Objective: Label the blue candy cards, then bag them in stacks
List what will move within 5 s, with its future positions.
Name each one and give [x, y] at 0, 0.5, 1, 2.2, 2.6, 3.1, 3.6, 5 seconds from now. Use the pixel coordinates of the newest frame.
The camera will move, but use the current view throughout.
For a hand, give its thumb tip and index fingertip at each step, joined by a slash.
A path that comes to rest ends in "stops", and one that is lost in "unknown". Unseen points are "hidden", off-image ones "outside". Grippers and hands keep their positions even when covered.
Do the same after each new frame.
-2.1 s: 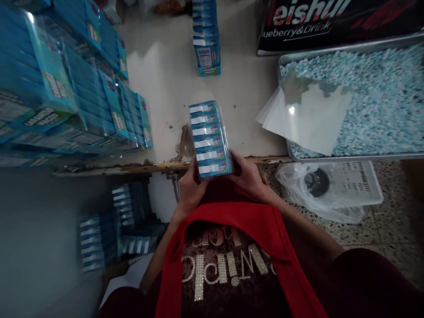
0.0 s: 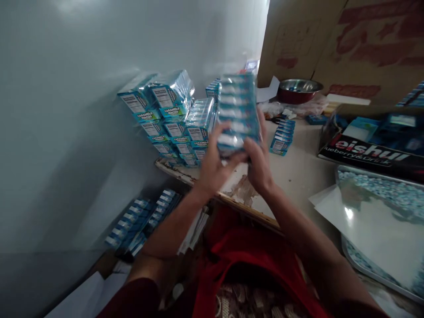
bagged stack of blue candy cards: [237, 115] [216, 135] stops
stack of blue candy cards: [283, 137] [283, 137] [287, 133] [265, 196] [258, 218] [260, 205] stops
clear plastic bag: hidden hidden [356, 213] [363, 219] [291, 150] [258, 175] [262, 182] [263, 175]
left hand: [244, 151]/[229, 126] [228, 142]/[205, 127] [291, 147]/[275, 133] [256, 212]/[243, 205] [251, 253]/[246, 218] [249, 179]/[249, 178] [252, 184]/[251, 189] [238, 214]/[239, 209]
right hand: [247, 138]/[255, 110] [230, 145]/[225, 135] [346, 243]/[351, 234] [390, 207]/[394, 221] [273, 165]/[272, 169] [256, 183]/[256, 185] [272, 196]/[268, 196] [278, 224]/[271, 217]

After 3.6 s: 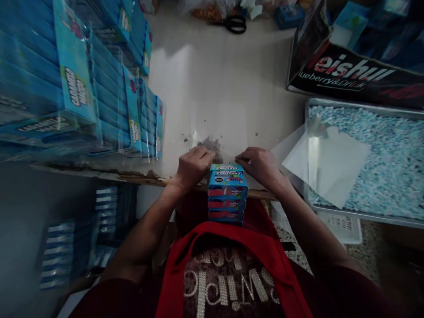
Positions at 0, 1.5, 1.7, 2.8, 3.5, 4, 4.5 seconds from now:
stack of blue candy cards: [227, 193] [227, 193] [227, 193] [238, 209] [240, 183] [239, 180] [244, 169]
clear plastic bag: [225, 146] [223, 146] [228, 146] [241, 196] [241, 178] [240, 172] [244, 164]
left hand: [212, 155]/[212, 160] [201, 207]/[201, 203] [199, 191]/[192, 155] unknown
right hand: [239, 161]/[234, 162] [250, 211]/[241, 210] [258, 188]/[253, 160] [240, 247]/[235, 213] [257, 129]/[266, 112] [240, 220]/[240, 201] [248, 203]/[255, 196]

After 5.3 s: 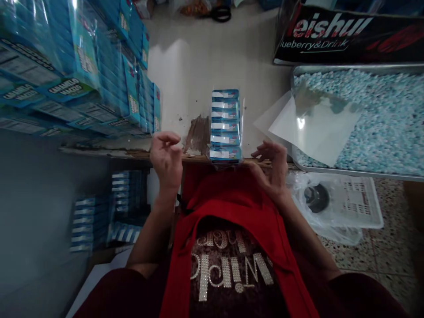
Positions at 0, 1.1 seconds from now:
left hand: [187, 146]/[182, 142] [212, 156]/[210, 155]
right hand: [247, 163]/[257, 143] [230, 164]/[233, 152]

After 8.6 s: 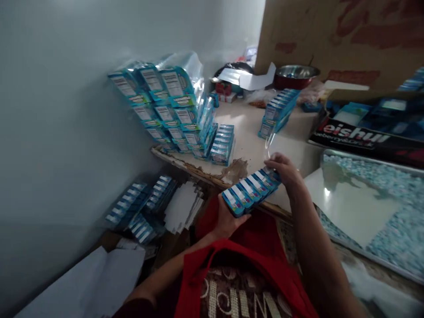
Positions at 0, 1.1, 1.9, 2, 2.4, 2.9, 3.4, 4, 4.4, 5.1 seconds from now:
stack of blue candy cards: [251, 190] [257, 192] [257, 192] [257, 192] [257, 192] [257, 192] [255, 191] [248, 198] [254, 185] [259, 184]
clear plastic bag: [278, 146] [264, 162] [268, 165] [269, 164] [275, 150] [268, 164] [267, 162] [252, 186] [255, 182] [260, 182]
left hand: [251, 217]/[232, 191] [258, 163]/[257, 163] [249, 173]/[247, 177] [251, 170]/[249, 174] [249, 168]/[249, 173] [240, 185]/[247, 181] [256, 176]/[254, 166] [243, 211]/[245, 199] [236, 194]/[237, 191] [243, 211]/[242, 185]
right hand: [261, 157]/[271, 159] [270, 175]/[269, 170] [276, 187]/[273, 190] [277, 186]/[275, 189] [282, 181]/[275, 186] [273, 196]/[271, 193] [276, 181]/[285, 170] [246, 221]/[265, 194] [257, 210]/[265, 196] [255, 220]/[267, 197]

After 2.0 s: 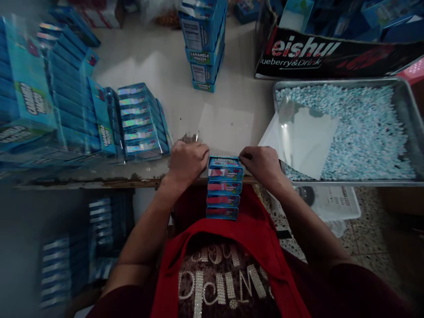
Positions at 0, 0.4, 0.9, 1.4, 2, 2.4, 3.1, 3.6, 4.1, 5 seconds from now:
stack of blue candy cards: [224, 188] [224, 188] [224, 188] [221, 185] [216, 193] [216, 174] [222, 164] [206, 157] [100, 96] [103, 100]
clear plastic bag: [225, 131] [227, 114] [224, 136] [222, 133] [216, 172] [217, 165] [222, 160] [207, 152] [101, 93] [103, 100]
stack of blue candy cards: [202, 22] [202, 22] [202, 22] [202, 22] [202, 22] [202, 22] [202, 22] [202, 22] [202, 22] [210, 123]
left hand: [206, 153]/[206, 157] [200, 160]/[204, 165] [200, 183]/[206, 178] [214, 169]/[208, 143] [216, 220]/[213, 191] [199, 204]/[200, 185] [216, 207]/[203, 175] [209, 189]/[189, 146] [108, 114]/[67, 93] unknown
right hand: [242, 156]/[240, 159] [248, 163]/[242, 170] [242, 177]/[238, 173] [241, 168]/[245, 134] [223, 227]/[233, 173] [231, 207]/[233, 176] [231, 205]/[235, 174] [213, 183]/[225, 149] [129, 132]/[126, 94] [285, 158]/[280, 161]

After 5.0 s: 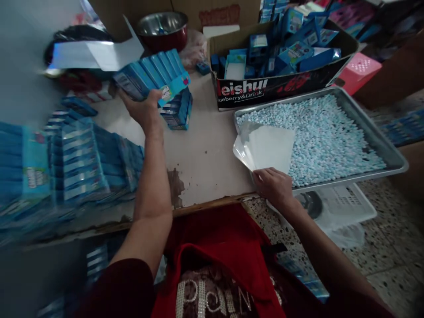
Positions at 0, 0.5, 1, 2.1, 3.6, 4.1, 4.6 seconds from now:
stack of blue candy cards: [177, 157] [187, 200] [204, 220] [202, 213] [198, 212] [203, 217] [196, 197]
clear plastic bag: [255, 150] [259, 138] [194, 167] [195, 165] [188, 163] [200, 199] [196, 194]
right hand: [255, 173]/[253, 177] [263, 151]/[259, 150] [201, 178]/[201, 180] [216, 179]/[214, 181] [198, 206]/[202, 173] [207, 253]/[207, 210] [213, 225]/[214, 210]

